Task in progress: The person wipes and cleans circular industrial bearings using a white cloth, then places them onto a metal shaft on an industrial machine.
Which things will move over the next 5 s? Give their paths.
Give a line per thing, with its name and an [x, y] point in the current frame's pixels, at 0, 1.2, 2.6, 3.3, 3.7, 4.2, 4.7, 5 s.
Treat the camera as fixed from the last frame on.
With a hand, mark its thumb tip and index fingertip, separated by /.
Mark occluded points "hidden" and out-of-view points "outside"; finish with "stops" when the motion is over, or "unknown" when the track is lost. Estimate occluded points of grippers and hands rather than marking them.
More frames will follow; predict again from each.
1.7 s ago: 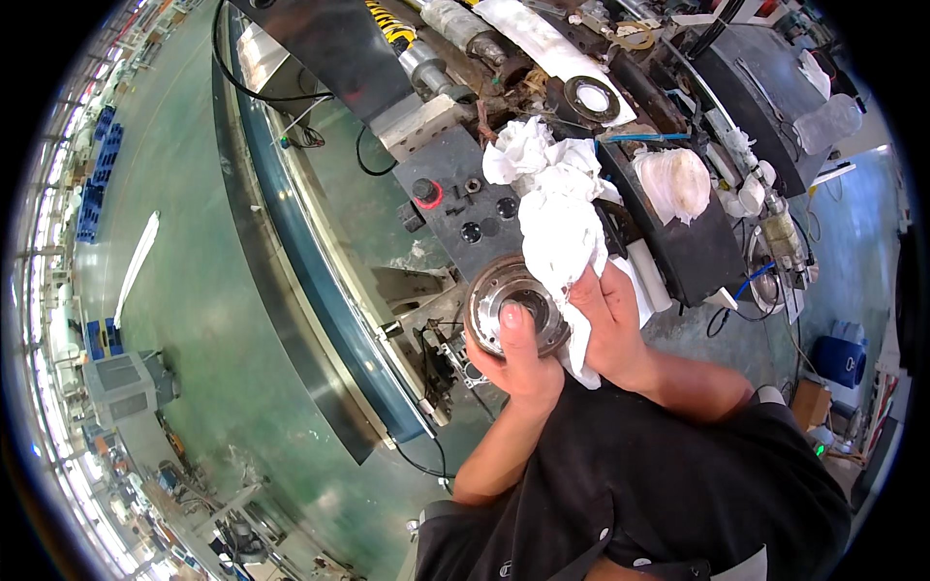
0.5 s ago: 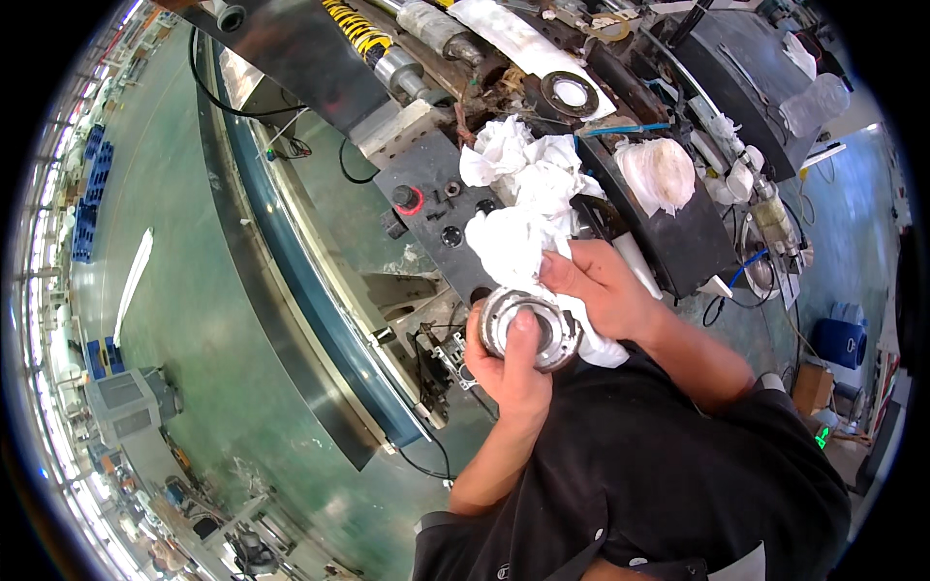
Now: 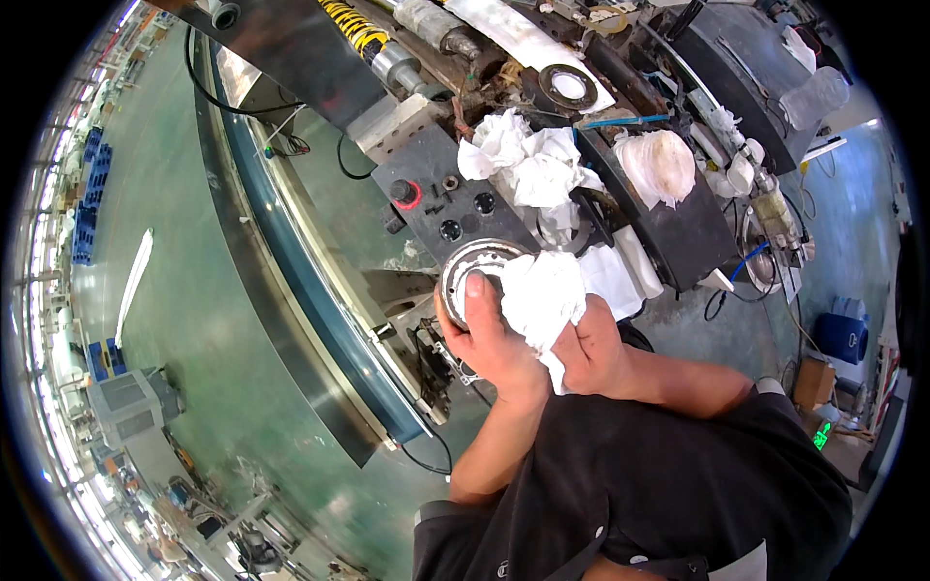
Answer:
round metal bearing hub with threaded shaft: [487, 283] [474, 342] [505, 352] [541, 293] [561, 277] [542, 308] [500, 332] [454, 335]
crumpled white wiping cloth: [543, 298] [631, 181] [577, 204] [555, 205] stops
left hand: [482, 287]/[460, 269] [411, 353]/[435, 319] [415, 382]/[478, 315] [457, 336]/[536, 314] [561, 349]/[481, 270] [571, 388]/[515, 253] [499, 390]/[499, 271] [435, 390]/[460, 272]
right hand: [540, 323]/[518, 320] [642, 198]/[639, 208] [599, 216]/[596, 164] [560, 287]/[527, 286] [609, 210]/[512, 270] [578, 245]/[526, 273] [573, 302]/[541, 321] [629, 314]/[617, 260]

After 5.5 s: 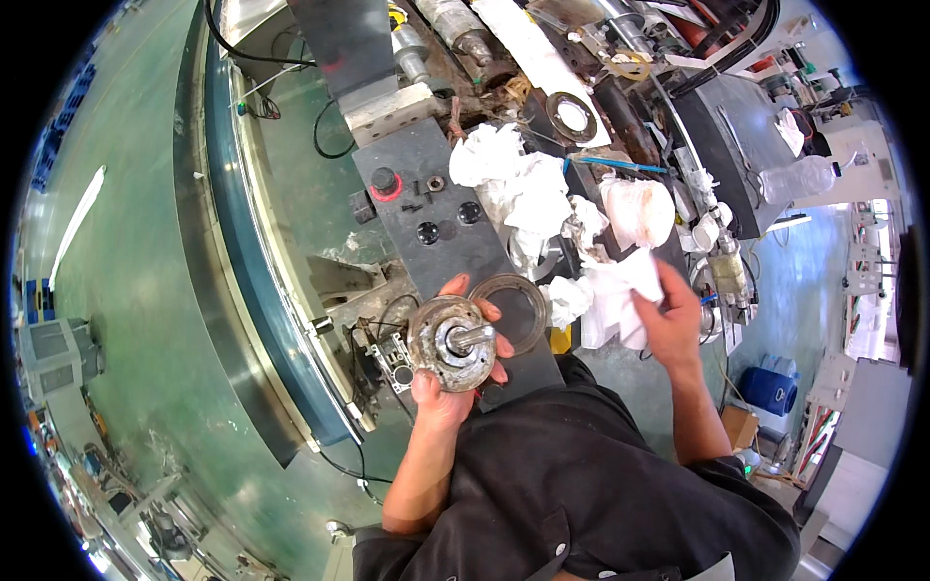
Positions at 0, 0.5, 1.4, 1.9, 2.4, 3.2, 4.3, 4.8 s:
round metal bearing hub with threaded shaft: [452, 344] [494, 343] [514, 364] [497, 388] [479, 373] [458, 346] [456, 339] [484, 359]
white wiping cloth: [620, 290] [568, 293] [529, 324] [503, 345] [508, 347] [462, 294] [441, 368] [503, 301]
left hand: [418, 379]/[463, 279] [410, 345]/[518, 300] [449, 331]/[543, 327] [449, 365]/[525, 352] [439, 368]/[491, 336] [395, 338]/[435, 305] [403, 355]/[463, 297] [393, 340]/[512, 310]
right hand: [637, 294]/[643, 261] [579, 298]/[575, 269] [524, 329]/[500, 312] [512, 354]/[479, 326] [524, 355]/[492, 318] [492, 318]/[482, 295] [484, 396]/[466, 389] [553, 313]/[539, 299]

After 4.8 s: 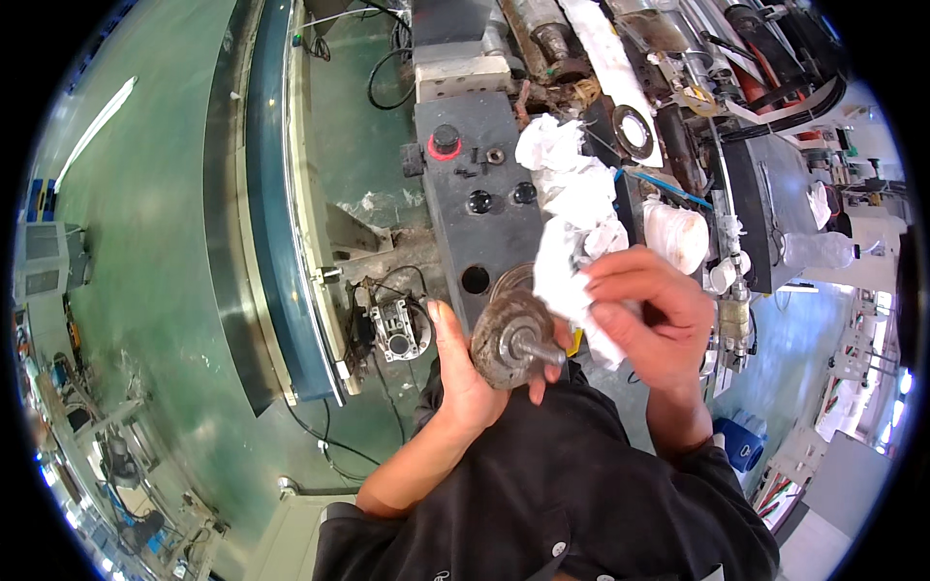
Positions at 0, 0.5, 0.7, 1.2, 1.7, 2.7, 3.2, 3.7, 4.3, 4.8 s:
round metal bearing hub with threaded shaft: [513, 341] [536, 366] [552, 373] [543, 345] [552, 364] [492, 321] [482, 328] [510, 341] [559, 362] [585, 328]
white wiping cloth: [571, 283] [535, 304] [571, 267] [546, 350] [587, 312] [549, 356] [629, 308] [600, 331] stops
left hand: [423, 302]/[549, 299] [498, 320]/[568, 340] [520, 328]/[588, 335] [486, 323]/[566, 305] [527, 346]/[557, 306] [435, 323]/[516, 269] [407, 304]/[517, 272] [440, 297]/[557, 291] [503, 345]/[561, 314] [587, 347]/[555, 321]
right hand: [603, 309]/[597, 291] [553, 351]/[560, 334] [579, 284]/[579, 276] [597, 366]/[595, 346] [578, 314]/[579, 308] [533, 385]/[550, 310] [658, 265]/[667, 242] [607, 308]/[597, 276] [611, 331]/[597, 329] [607, 286]/[582, 292]

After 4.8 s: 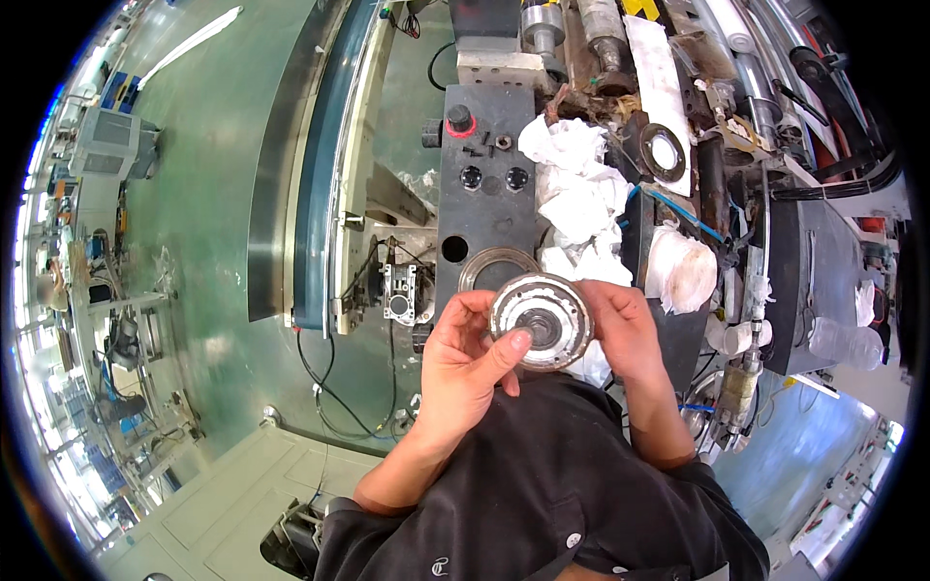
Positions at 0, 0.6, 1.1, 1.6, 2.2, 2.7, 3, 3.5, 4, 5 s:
round metal bearing hub with threaded shaft: [541, 322] [520, 325] [448, 254] [457, 254] stops
thin dark grooved metal ring: [498, 282] [498, 282] [498, 282] [498, 282] [498, 282] [498, 290] [505, 293] [506, 321] stops
left hand: [524, 333]/[506, 301] [513, 348]/[490, 324] [440, 264]/[428, 250] [441, 253]/[436, 248] [441, 257]/[438, 252] [429, 266]/[428, 261] [429, 266]/[427, 264] [429, 263]/[427, 261] [426, 257]/[426, 258] [434, 257]/[431, 265]
right hand: [582, 291]/[557, 291] [534, 343]/[542, 318] [481, 254]/[479, 246] [486, 248]/[488, 239] [514, 254]/[523, 231] [531, 280]/[546, 272] [541, 289]/[559, 281] [537, 305]/[551, 287] [568, 302]/[574, 281] [546, 254]/[551, 258]

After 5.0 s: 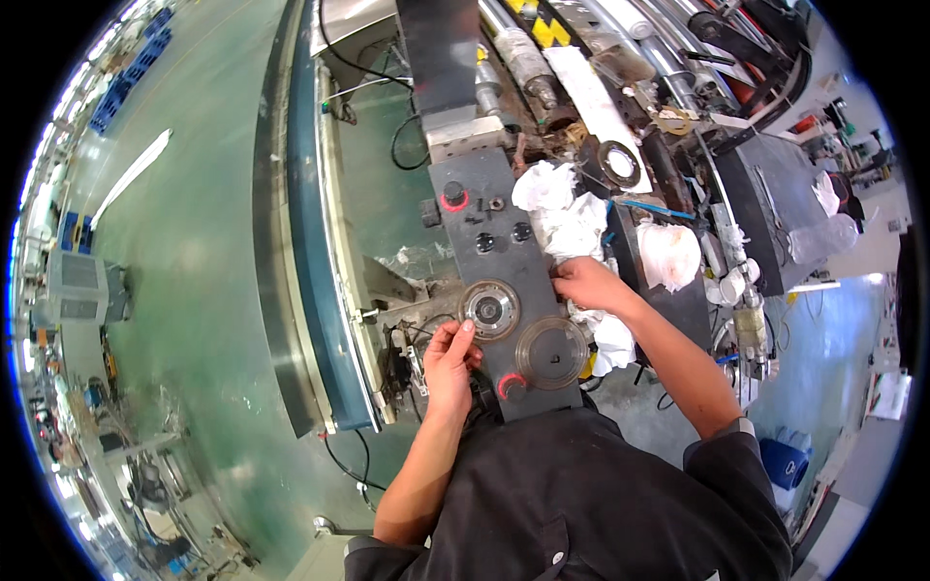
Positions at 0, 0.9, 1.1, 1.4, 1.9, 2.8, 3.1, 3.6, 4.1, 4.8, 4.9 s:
shiny flat steel ring: hidden [617, 253] [563, 284] [492, 317] [489, 309] stops
left hand: [466, 321]/[464, 330] [445, 334]/[444, 330] [449, 333]/[456, 327] [456, 335]/[465, 343] [458, 326]/[456, 336] [458, 327]/[458, 334] [458, 328]/[459, 332] [454, 321]/[453, 327] [456, 319]/[459, 323] stops
right hand: [554, 285]/[557, 287] [656, 262]/[634, 267] [612, 284]/[587, 293] [533, 306]/[526, 324] [523, 301]/[542, 312] stops

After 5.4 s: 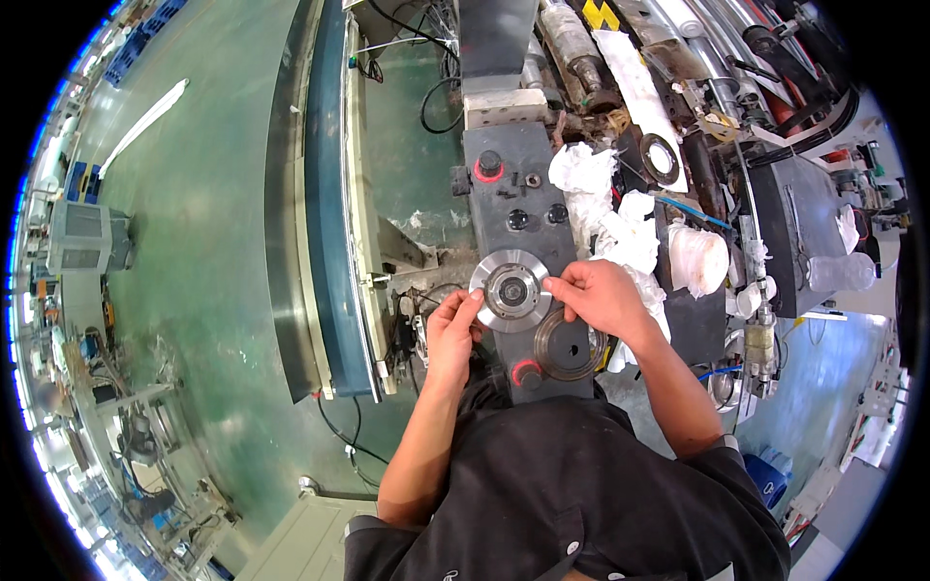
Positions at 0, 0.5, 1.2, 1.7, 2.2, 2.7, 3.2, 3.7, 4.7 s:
dark metal retaining ring: [660, 158] [660, 158] [660, 158] [652, 158] [668, 159] [588, 293] [516, 295] [514, 287] [510, 288]
left hand: [475, 291]/[482, 302] [461, 292]/[471, 299] [419, 313]/[438, 317] [400, 330]/[420, 330] [411, 325]/[428, 325] [427, 327]/[438, 325] [485, 310]/[473, 297] [495, 307]/[492, 300] [478, 302]/[491, 307]
right hand: [551, 285]/[565, 299] [596, 269]/[600, 274] [688, 271]/[690, 273] [649, 185]/[664, 181] [666, 163]/[671, 166] [606, 333]/[623, 303] [515, 328]/[531, 301] [530, 325]/[511, 252] [512, 331]/[520, 250]

